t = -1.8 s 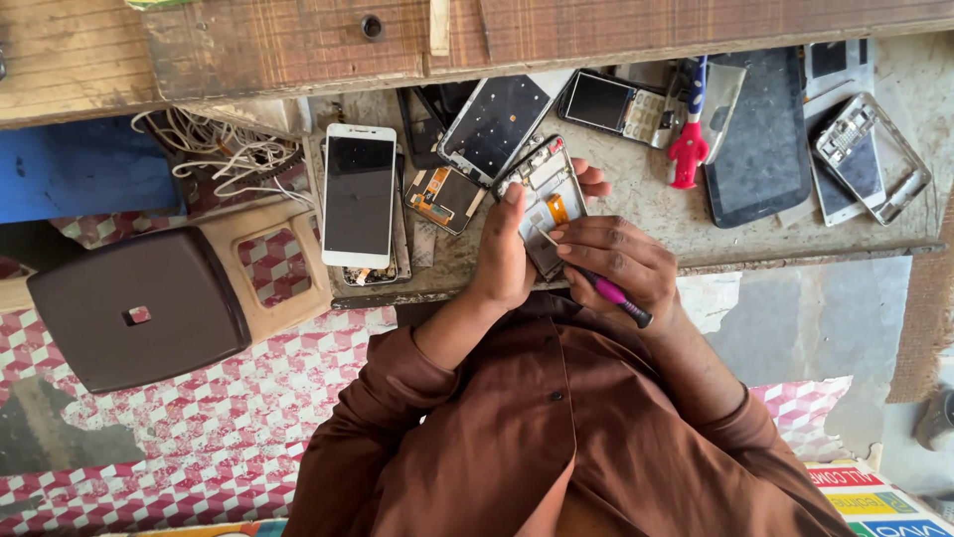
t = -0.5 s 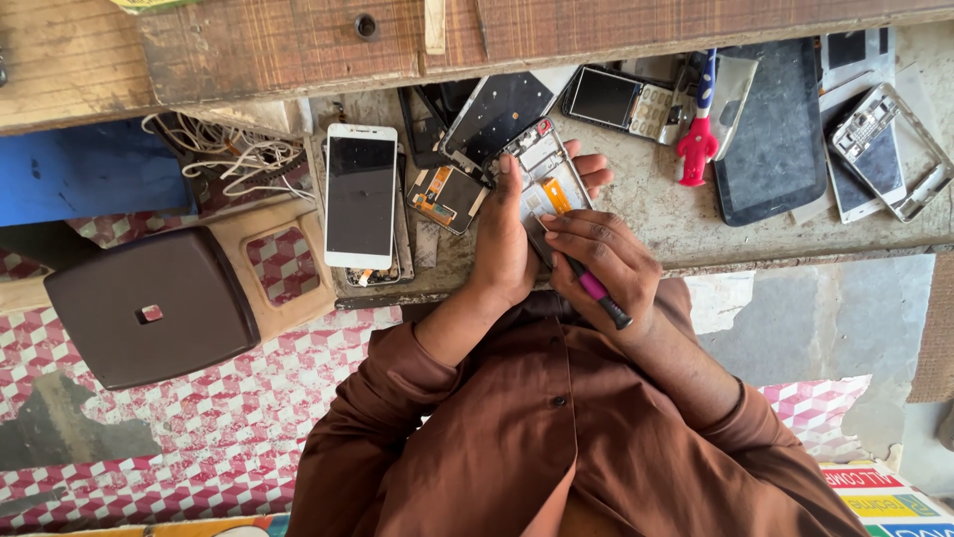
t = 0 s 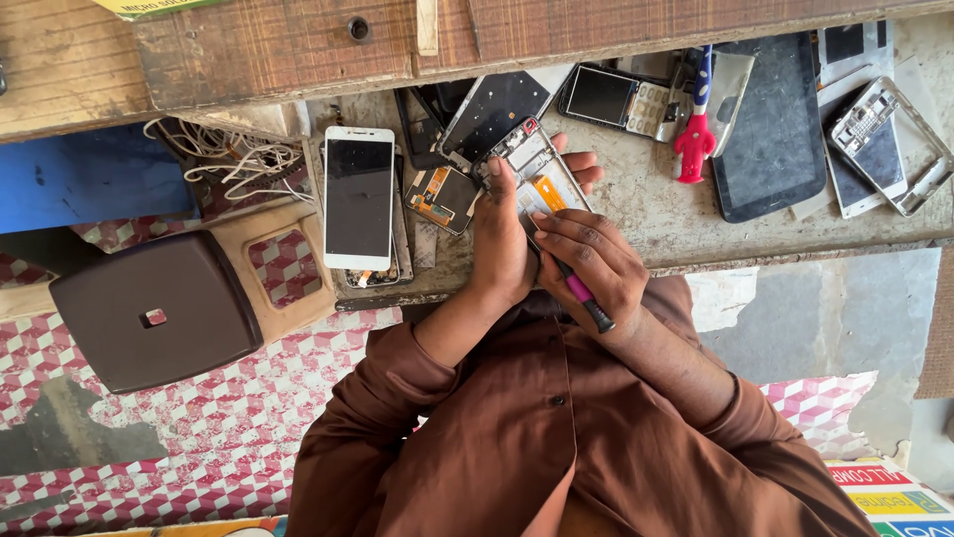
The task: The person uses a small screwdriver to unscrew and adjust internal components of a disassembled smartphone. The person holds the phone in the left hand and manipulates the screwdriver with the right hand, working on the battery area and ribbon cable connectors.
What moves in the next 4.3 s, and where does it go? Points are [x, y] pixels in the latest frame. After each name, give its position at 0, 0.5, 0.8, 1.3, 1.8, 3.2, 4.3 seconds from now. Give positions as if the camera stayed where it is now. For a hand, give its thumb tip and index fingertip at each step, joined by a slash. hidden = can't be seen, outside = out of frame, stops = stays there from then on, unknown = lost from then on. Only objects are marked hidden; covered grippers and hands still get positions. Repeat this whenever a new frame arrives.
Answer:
disassembled smartphone with orange ribbon cable: [543, 191] [543, 192] [543, 191] [542, 190] [542, 190] [554, 197] [576, 186]
pink and black screwdriver: [571, 279] [568, 284] [568, 283] [568, 282] [567, 283] [642, 259] [704, 260]
left hand: [487, 160]/[561, 135] [483, 162]/[559, 134] [479, 162]/[558, 137] [479, 163]/[556, 135] [479, 163]/[557, 140] [487, 169]/[570, 143] [542, 164]/[582, 140]
right hand: [541, 245]/[543, 234] [538, 244]/[540, 233] [538, 245]/[541, 232] [535, 244]/[538, 231] [534, 245]/[535, 228] [605, 266]/[617, 212] [750, 276]/[648, 212]

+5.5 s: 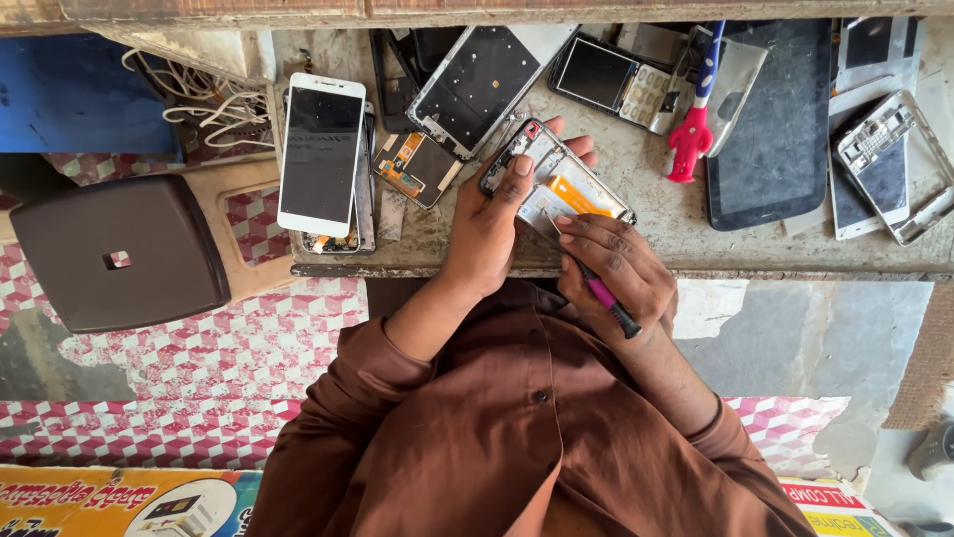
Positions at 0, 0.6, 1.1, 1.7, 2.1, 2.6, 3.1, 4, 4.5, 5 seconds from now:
pink and black screwdriver: [592, 279] [590, 280] [588, 282] [586, 283] [582, 285] [579, 287] stops
right hand: [566, 250]/[567, 235] [560, 252]/[564, 230] [556, 252]/[559, 233] [555, 250]/[554, 232] [554, 246]/[553, 231] [555, 246]/[551, 231] [556, 242]/[555, 228] [550, 239]/[552, 228] stops

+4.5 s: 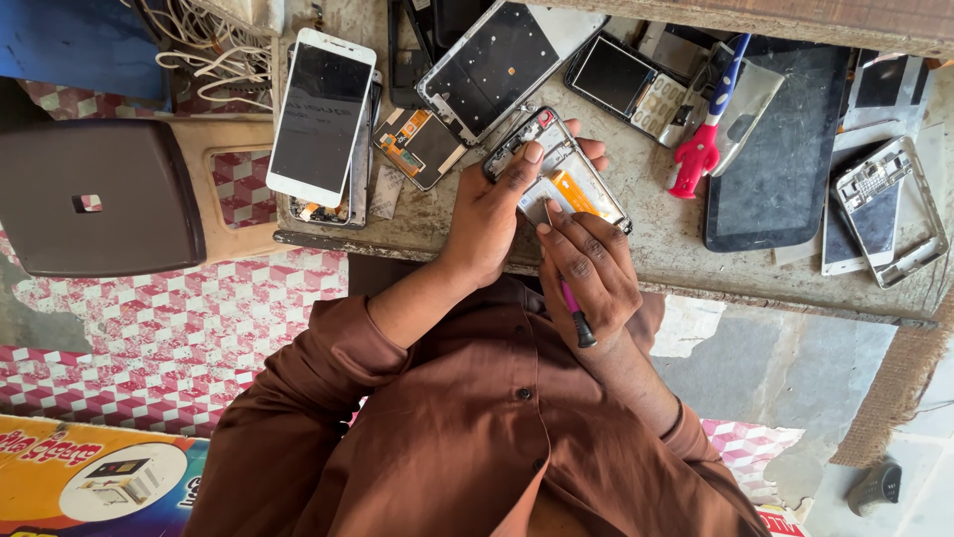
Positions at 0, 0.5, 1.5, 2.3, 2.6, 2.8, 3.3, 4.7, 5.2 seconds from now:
pink and black screwdriver: [566, 286] [566, 285] [576, 274] [583, 275] [585, 273] [582, 272] [613, 273] [611, 263] [617, 262]
right hand: [545, 235]/[548, 224] [544, 234]/[548, 222] [549, 231]/[553, 215] [552, 235]/[563, 226] [555, 233]/[565, 222] [552, 228]/[560, 220] [577, 238]/[602, 227] [571, 234]/[586, 226] [576, 232]/[589, 226]

